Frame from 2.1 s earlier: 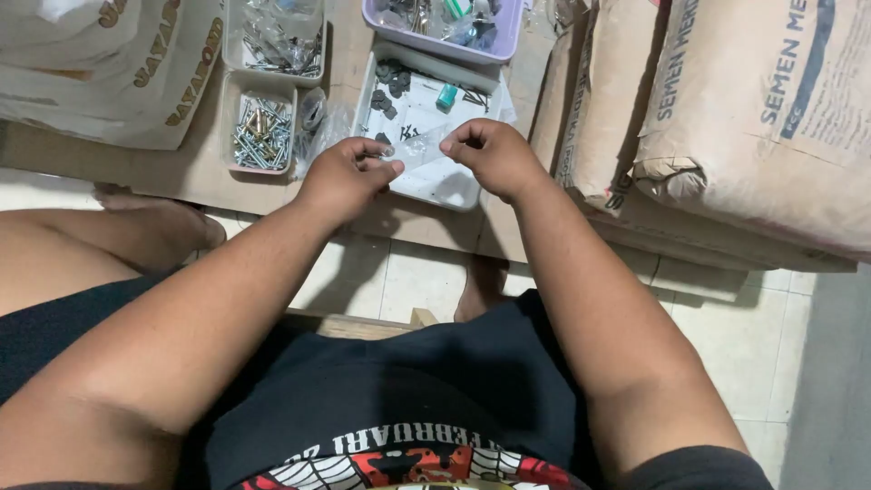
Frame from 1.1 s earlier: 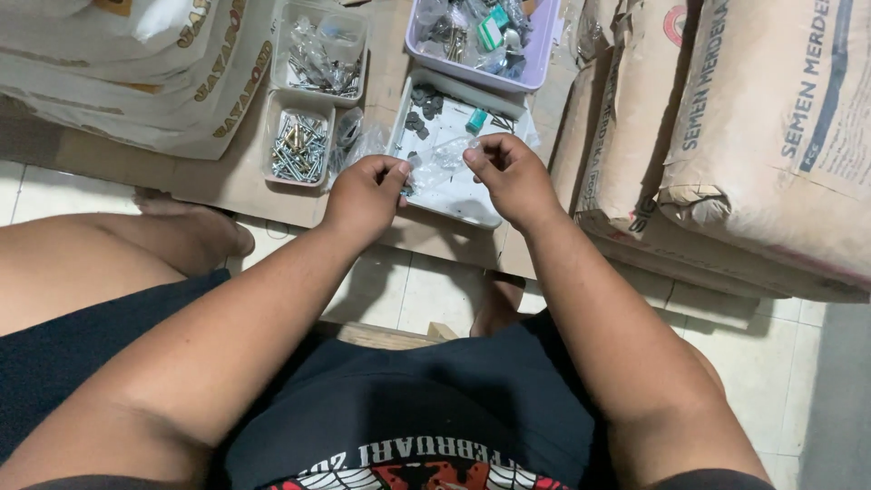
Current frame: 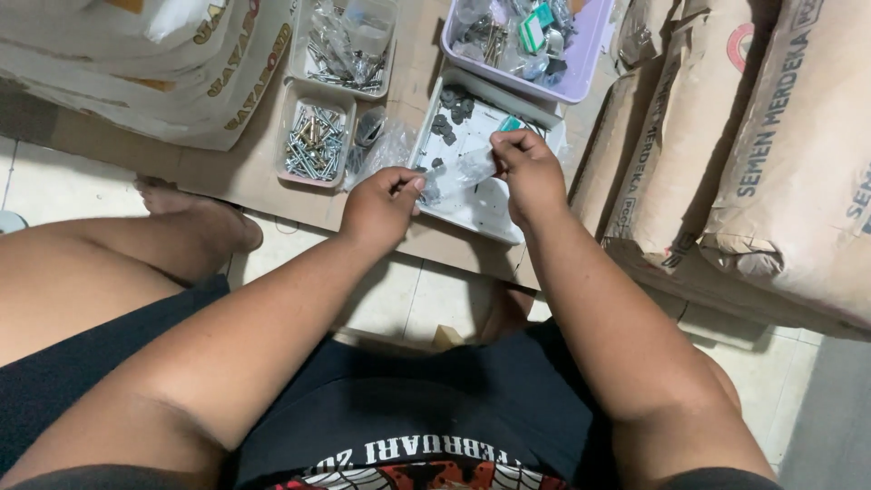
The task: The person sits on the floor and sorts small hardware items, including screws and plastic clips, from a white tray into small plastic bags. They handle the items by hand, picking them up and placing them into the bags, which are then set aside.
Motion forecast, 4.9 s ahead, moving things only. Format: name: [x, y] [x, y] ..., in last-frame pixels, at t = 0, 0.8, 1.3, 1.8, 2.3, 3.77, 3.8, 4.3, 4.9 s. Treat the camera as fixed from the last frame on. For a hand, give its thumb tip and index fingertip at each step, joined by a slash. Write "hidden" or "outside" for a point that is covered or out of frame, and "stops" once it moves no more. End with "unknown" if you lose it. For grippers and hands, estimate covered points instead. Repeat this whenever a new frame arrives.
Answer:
empty clear plastic bag: [460, 174] [386, 151] [386, 113] hidden hidden hidden hidden hidden hidden
clear plastic bag with short black nails: hidden hidden hidden hidden [468, 20] [611, 88] [614, 91] [619, 125] [577, 136]
left hand: [416, 183]/[421, 182] [385, 178]/[370, 173] [397, 151]/[393, 129] [414, 135]/[411, 117] [420, 125]/[417, 110] [531, 148]/[536, 123] [532, 151]/[540, 130] [520, 171]/[528, 147] [497, 149]/[497, 130]
right hand: [497, 138]/[495, 140] [506, 111]/[506, 115] [488, 65]/[492, 44] [479, 36]/[469, 13] [492, 20]/[479, 4] [741, 42]/[777, 19] [743, 53]/[781, 28] [696, 140]/[706, 97] [637, 139]/[634, 139]

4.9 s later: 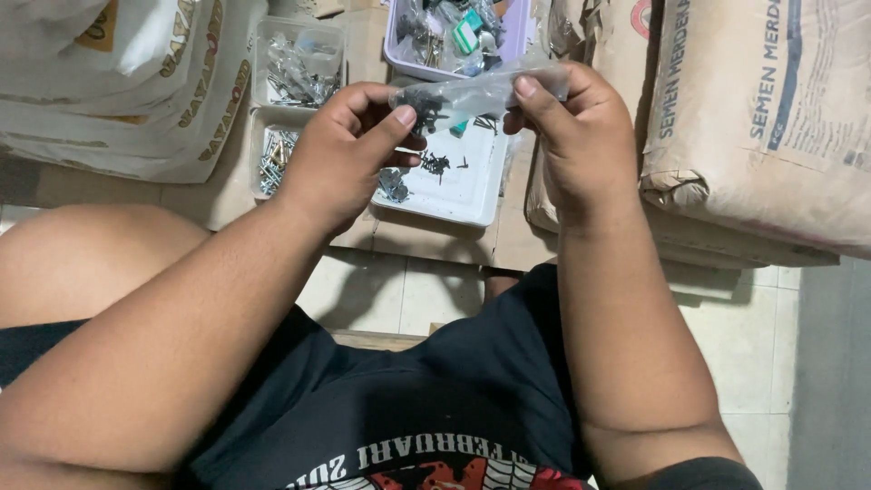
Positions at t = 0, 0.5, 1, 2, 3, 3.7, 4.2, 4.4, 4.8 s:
clear plastic bag with short black nails: [474, 95] [474, 111] [462, 119] [453, 130] [452, 153] [418, 165] [410, 173] [405, 180] [396, 228]
left hand: [405, 119]/[406, 104] [412, 123]/[414, 107] [401, 120]/[404, 114] [398, 132]/[403, 124] [403, 155]/[405, 147] [372, 170]/[373, 157] [369, 167]/[373, 158] [361, 165]/[375, 160] [428, 178]/[451, 150]
right hand: [525, 87]/[524, 88] [530, 104]/[525, 112] [523, 109]/[510, 120] [517, 118]/[530, 114] [517, 148]/[500, 148] [485, 180]/[484, 179] [517, 171]/[512, 167] [520, 146]/[520, 152] [552, 121]/[544, 107]

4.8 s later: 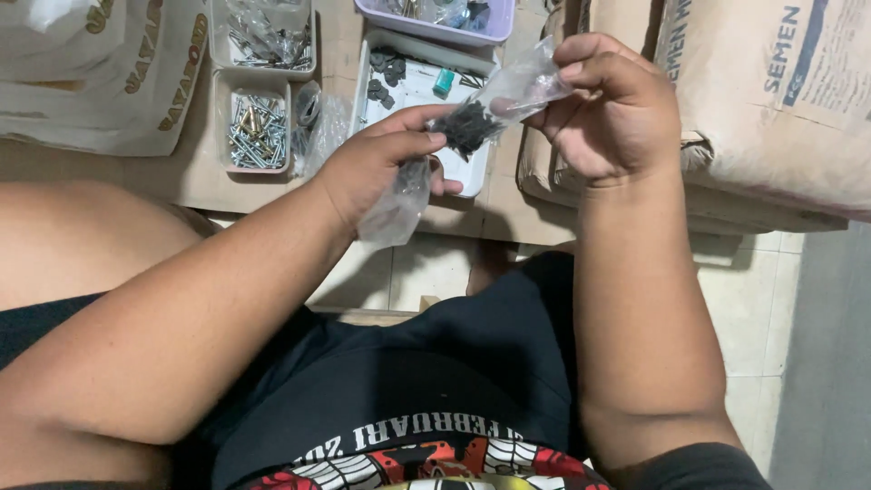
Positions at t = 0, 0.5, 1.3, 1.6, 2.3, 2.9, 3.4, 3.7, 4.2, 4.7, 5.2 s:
clear plastic bag with short black nails: [400, 201] [407, 209] [390, 200] [383, 198] [385, 224] [374, 221] [376, 226] [370, 236] [365, 240] [372, 230] [378, 196]
clear plastic bag full of black nails: [497, 106] [456, 120] [436, 122] [415, 125] [423, 163] [416, 161] [421, 167] [425, 174] [413, 175] [435, 146] [468, 89]
left hand: [435, 145]/[460, 113] [423, 146]/[426, 108] [404, 143]/[411, 108] [387, 142]/[389, 114] [398, 171]/[404, 146] [394, 169]/[399, 148] [400, 172]/[408, 153] [402, 175]/[412, 156] [377, 173]/[380, 160] [383, 172]/[377, 157] [355, 168]/[360, 160]
right hand: [577, 77]/[570, 61] [539, 110]/[520, 107] [474, 131]/[474, 119] [461, 145]/[464, 148] [458, 174]/[462, 170] [463, 171]/[459, 169] [462, 176]/[459, 173] [458, 176]/[457, 176] [449, 175]/[444, 175] [454, 134]/[459, 142] [493, 73]/[497, 89]

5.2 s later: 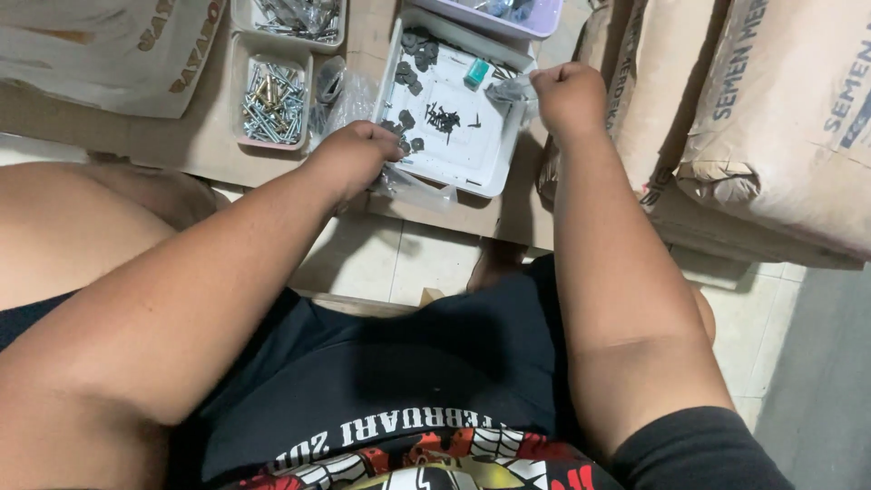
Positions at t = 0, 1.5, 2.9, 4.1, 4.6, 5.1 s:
clear plastic bag with short black nails: [411, 188] [492, 136] [465, 173] [427, 156] [420, 150] [419, 156]
left hand: [393, 156]/[397, 149] [456, 142]/[467, 94] [431, 174]/[446, 162] [404, 154]/[408, 149] [393, 151]/[401, 145] [394, 157]/[400, 150]
right hand: [541, 77]/[542, 94] [543, 161]/[529, 145] [495, 175]/[489, 172] [486, 171]/[483, 175] [497, 168]/[490, 168] [503, 170]/[490, 178]

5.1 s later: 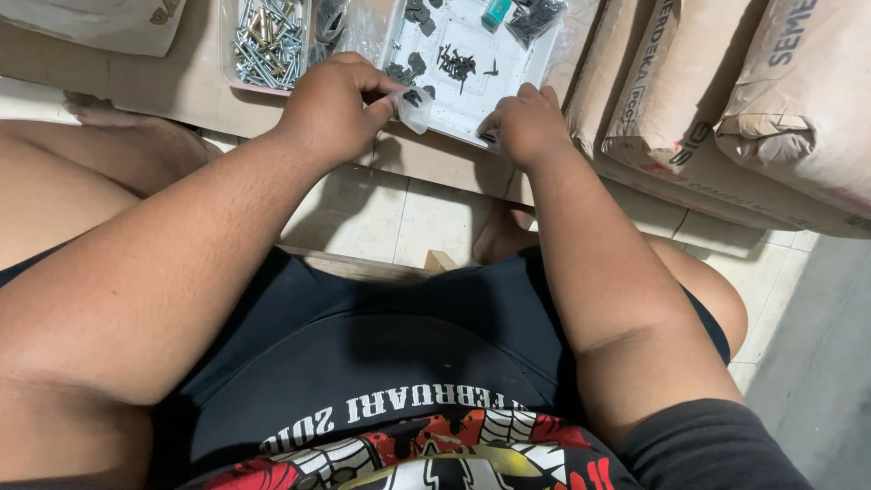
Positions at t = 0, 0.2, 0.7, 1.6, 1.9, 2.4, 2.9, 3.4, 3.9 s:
clear plastic bag with short black nails: [412, 108] [409, 108] [412, 110] [445, 102] [472, 102] [486, 127] [489, 135] [497, 132] [502, 137]
left hand: [384, 108]/[391, 100] [384, 108]/[387, 102] [385, 110]/[388, 104] [417, 107]/[421, 102] [452, 110]/[455, 103] [474, 142]/[457, 135] [445, 162]/[442, 152] [451, 172]/[449, 140] [451, 157]/[456, 126]
right hand: [503, 127]/[488, 137] [505, 128]/[490, 138] [502, 129]/[495, 133] [512, 105]/[511, 86] [478, 154]/[476, 117] [527, 144]/[530, 133] [550, 131]/[538, 120] [548, 130]/[536, 123] [540, 134]/[535, 125]

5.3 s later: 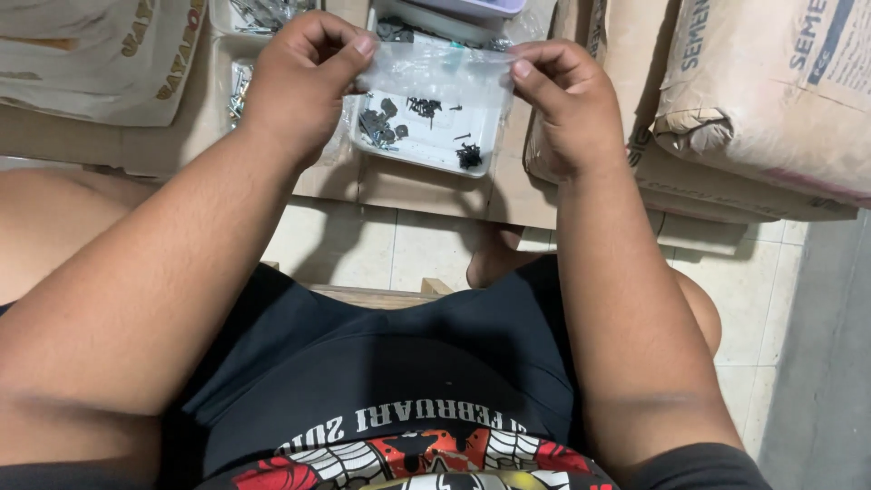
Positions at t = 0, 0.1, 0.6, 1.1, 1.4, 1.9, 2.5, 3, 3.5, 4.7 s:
clear plastic bag with short black nails: [438, 68] [445, 65] [424, 48] [423, 44] [425, 52] [419, 69] [408, 79] [378, 101] [328, 104] [326, 99]
clear plastic bag full of black nails: [456, 47] [456, 47] [456, 47] [456, 47] [456, 47] [456, 47] [456, 47] [456, 47] [456, 47] [487, 56]
left hand: [365, 46]/[363, 50] [372, 53]/[369, 56] [339, 29]/[339, 38] [354, 64]/[350, 65] [354, 64]/[340, 65] [344, 68]/[346, 62] [328, 63]/[315, 54] [357, 138]/[354, 116] [305, 139]/[313, 129] [315, 138]/[314, 117]
right hand: [520, 72]/[523, 58] [524, 60]/[528, 53] [490, 83]/[489, 82] [497, 67]/[498, 65] [490, 82]/[490, 77] [490, 74]/[489, 74] [437, 121]/[441, 129] [383, 150]/[386, 150] [457, 104]/[451, 104] [524, 40]/[527, 43]

